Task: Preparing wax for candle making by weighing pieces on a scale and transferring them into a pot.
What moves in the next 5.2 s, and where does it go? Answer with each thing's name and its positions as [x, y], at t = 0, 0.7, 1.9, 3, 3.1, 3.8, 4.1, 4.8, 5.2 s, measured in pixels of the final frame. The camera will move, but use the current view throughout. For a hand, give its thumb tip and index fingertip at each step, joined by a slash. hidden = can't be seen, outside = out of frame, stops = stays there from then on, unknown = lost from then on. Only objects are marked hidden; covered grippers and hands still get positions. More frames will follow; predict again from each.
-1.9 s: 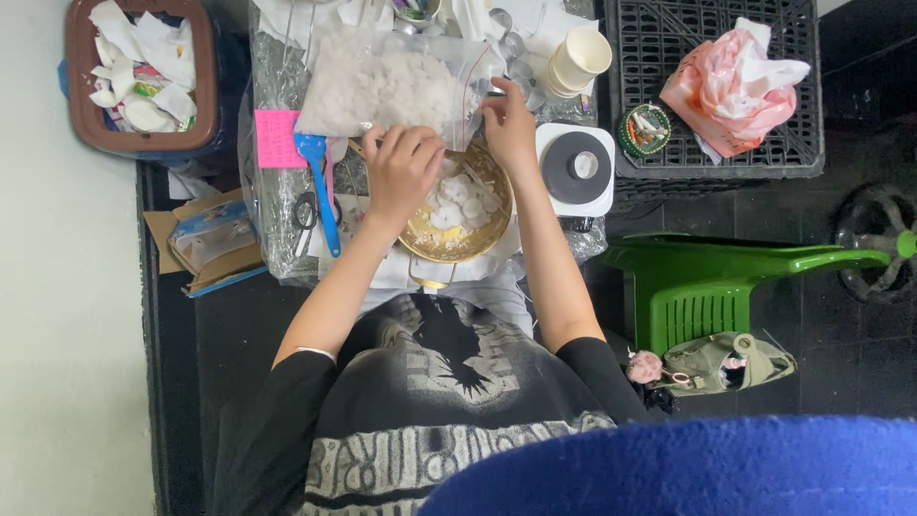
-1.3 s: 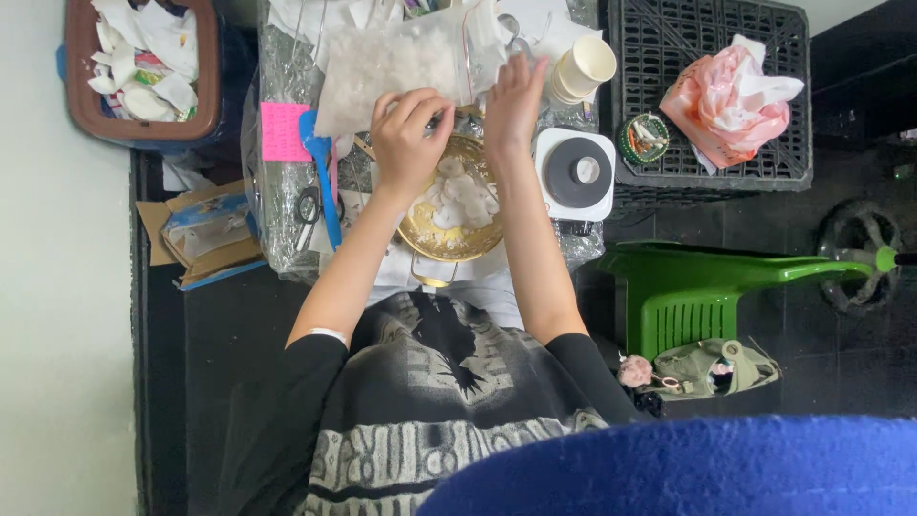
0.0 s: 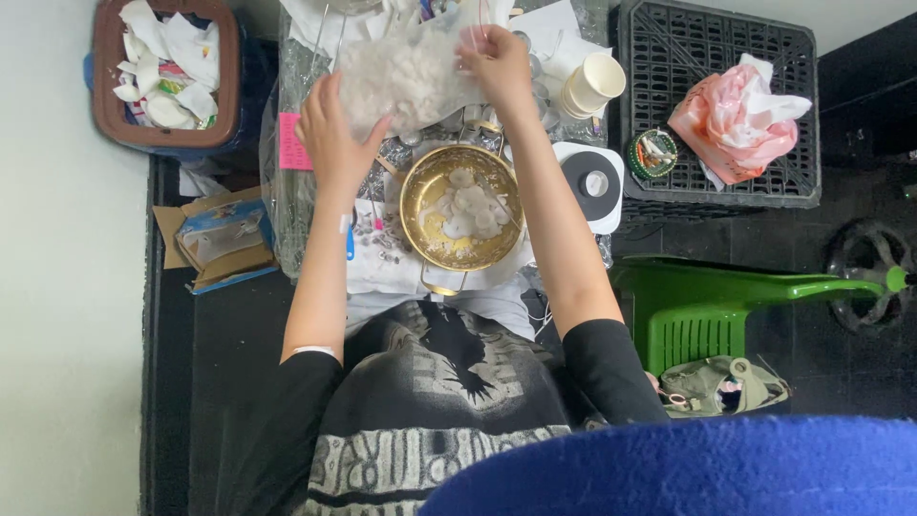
clear zip bag of wax flakes: [405, 75] [410, 71] [382, 88] [381, 102] [381, 102] [379, 111] [376, 110] [380, 115] [378, 117]
left hand: [390, 124]/[342, 75] [413, 123]/[318, 4] [371, 105]/[339, 77] [311, 42]/[316, 33] [309, 36]/[314, 34] [336, 38]/[339, 27] [346, 56]/[346, 51] [359, 66]/[356, 62] [366, 71]/[354, 55]
right hand: [462, 49]/[464, 37] [456, 12]/outside [414, 77]/[411, 82] [446, 31]/[427, 36] [448, 33]/[433, 33] [367, 52]/[371, 28] [368, 59]/[373, 43] [389, 64]/[395, 47] [381, 69]/[390, 56]

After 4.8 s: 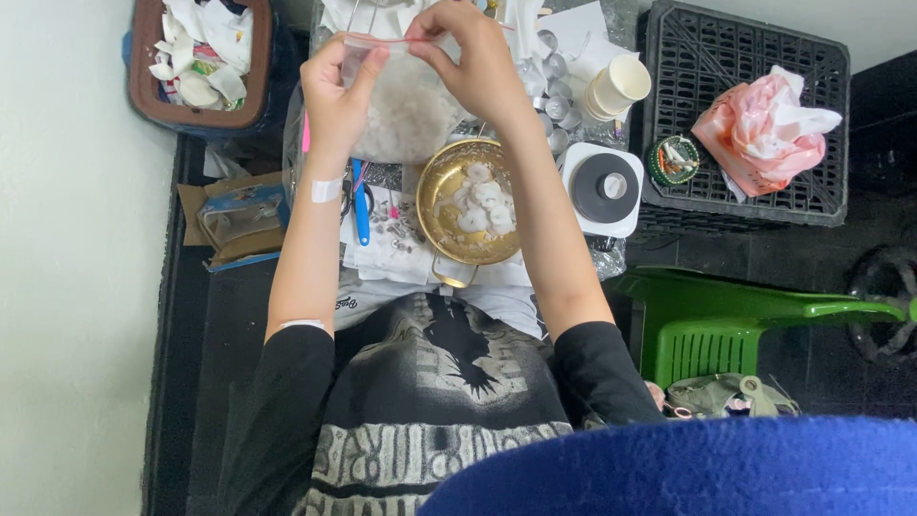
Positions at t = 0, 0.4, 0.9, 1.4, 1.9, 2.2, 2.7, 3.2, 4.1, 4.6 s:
clear zip bag of wax flakes: [401, 100] [399, 101] [404, 105] [407, 103] [407, 101] [407, 106] [409, 105] [410, 103] [425, 102] [434, 108]
left hand: [384, 51]/[380, 47] [389, 56]/[379, 40] [390, 58]/[381, 49] [393, 58]/[389, 49] [396, 57]/[387, 46] [396, 57]/[387, 46] [400, 59]/[392, 47] [394, 53]/[387, 47] [415, 57]/[419, 38] [419, 63]/[420, 57]
right hand: [413, 49]/[420, 33] [405, 53]/[415, 39] [432, 65]/[444, 38] [449, 60]/[454, 35] [452, 52]/[457, 40] [429, 59]/[439, 50] [419, 55]/[429, 45] [446, 68]/[457, 36] [487, 71]/[496, 66] [467, 59]/[473, 55]

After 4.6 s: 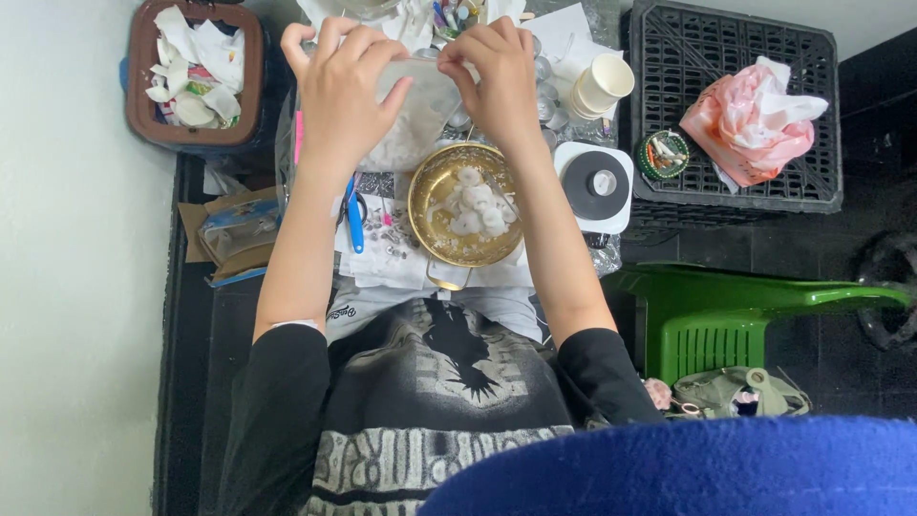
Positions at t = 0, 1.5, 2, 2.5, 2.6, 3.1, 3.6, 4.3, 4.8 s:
clear zip bag of wax flakes: [411, 115] hidden hidden outside outside hidden hidden hidden hidden
left hand: [396, 72]/[396, 66] [305, 92]/[263, 50] [341, 160]/[319, 132] [391, 166]/[379, 134] [430, 162]/[417, 119] [515, 236]/[532, 179] [405, 213]/[435, 173] [372, 215]/[369, 199] [386, 220]/[377, 203]

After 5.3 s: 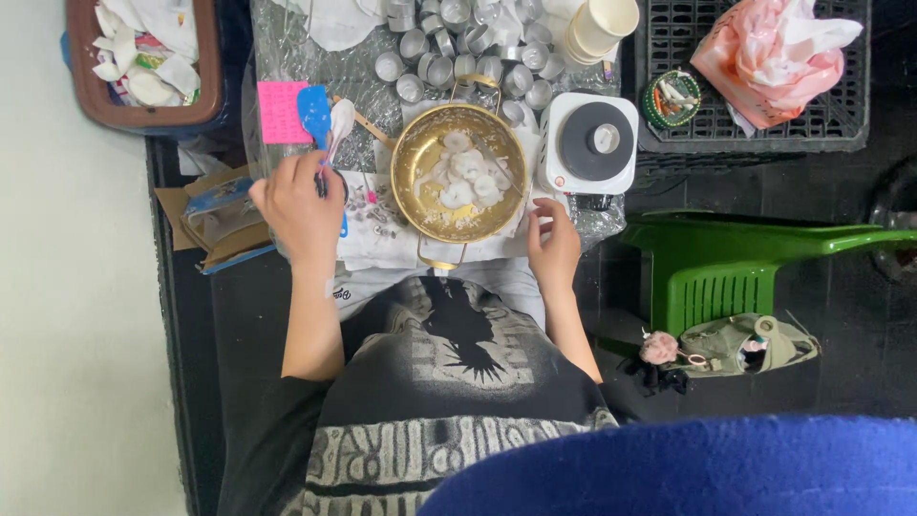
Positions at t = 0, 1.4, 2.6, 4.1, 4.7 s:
small aluminium tealight cup: [605, 138] [605, 138] [603, 147] [465, 188] [471, 157]
pink tweezers: [327, 161] [611, 170] [614, 172] [516, 184] [519, 160]
left hand: [326, 168]/[323, 157] [431, 222]/[430, 216] [428, 222]/[428, 215] [382, 199]/[377, 191] [390, 205]/[388, 198]
right hand: [527, 219]/[535, 204] [604, 171]/[615, 170] [607, 166]/[615, 167] [504, 182]/[505, 185] [516, 154]/[508, 165]

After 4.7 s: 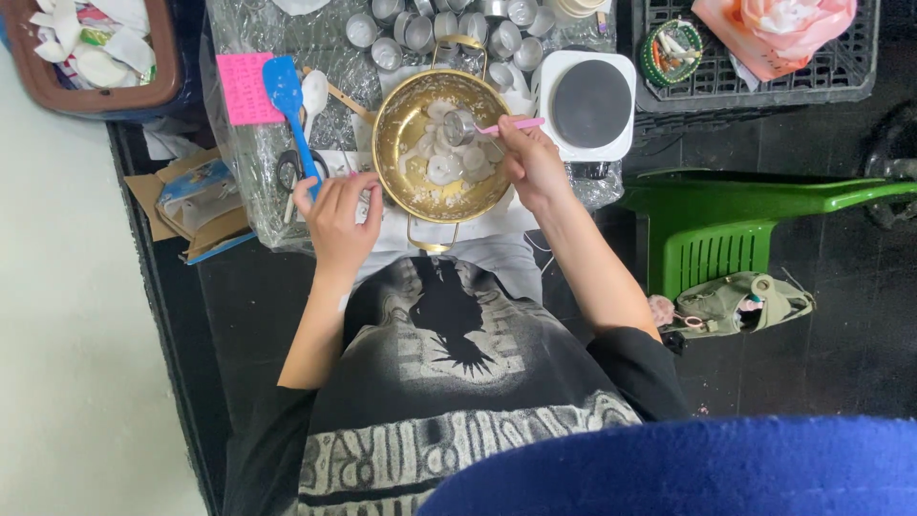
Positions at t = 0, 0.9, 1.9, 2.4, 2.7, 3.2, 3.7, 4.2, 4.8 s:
small aluminium tealight cup: [458, 128] [487, 129] [491, 131] [493, 147] [488, 136] [485, 133] [387, 29] hidden hidden
pink tweezers: [512, 126] [537, 136] [535, 144] [535, 158] [532, 152] [530, 146] [416, 20] [457, 47] [414, 205]
left hand: [375, 185]/[371, 178] [396, 185]/[393, 176] [388, 183]/[387, 167] [387, 184]/[387, 164] [390, 187]/[388, 171] [391, 186]/[388, 170] [393, 189]/[390, 173] [393, 191]/[391, 177] [393, 193]/[401, 182]
right hand: [508, 120]/[500, 132] [538, 130]/[532, 139] [542, 141]/[535, 151] [541, 151]/[530, 162] [535, 145]/[529, 152] [532, 141]/[524, 152] [396, 29]/[410, 27] [431, 58]/[440, 45] [411, 212]/[413, 185]

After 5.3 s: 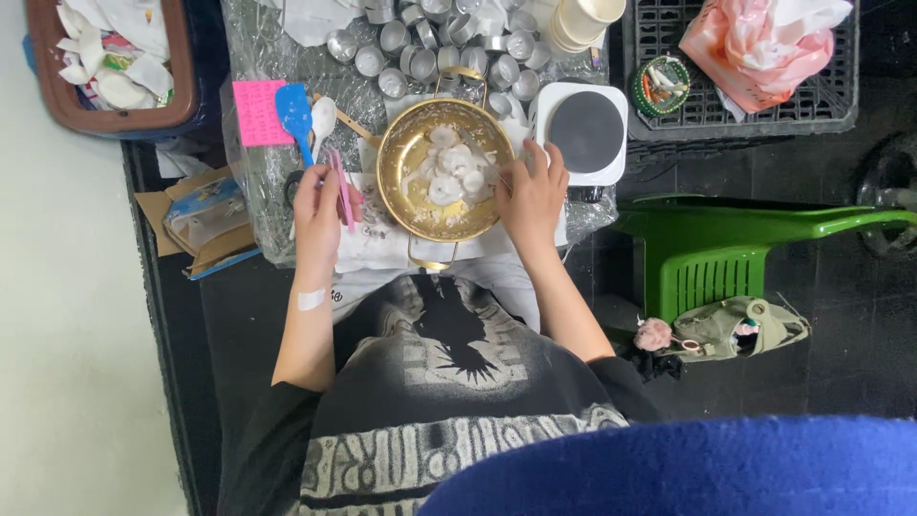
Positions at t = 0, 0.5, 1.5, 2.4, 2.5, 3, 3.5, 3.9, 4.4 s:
pink tweezers: [342, 186] [354, 143] [371, 150] stops
thin metal spatula tool: [507, 183] [508, 177] [526, 192] [540, 195] [544, 196] [556, 201] [552, 180] [544, 186] [533, 195]
left hand: [334, 175]/[345, 177] [354, 159]/[338, 145] [463, 238]/[459, 231] [473, 251]/[487, 233] stops
right hand: [499, 184]/[508, 172] [512, 190]/[518, 194] [551, 202]/[556, 200] [561, 208]/[558, 201] [564, 210]/[561, 203] [576, 210]/[573, 202] [573, 186]/[568, 181] [562, 200]/[559, 195] [548, 212]/[544, 203]

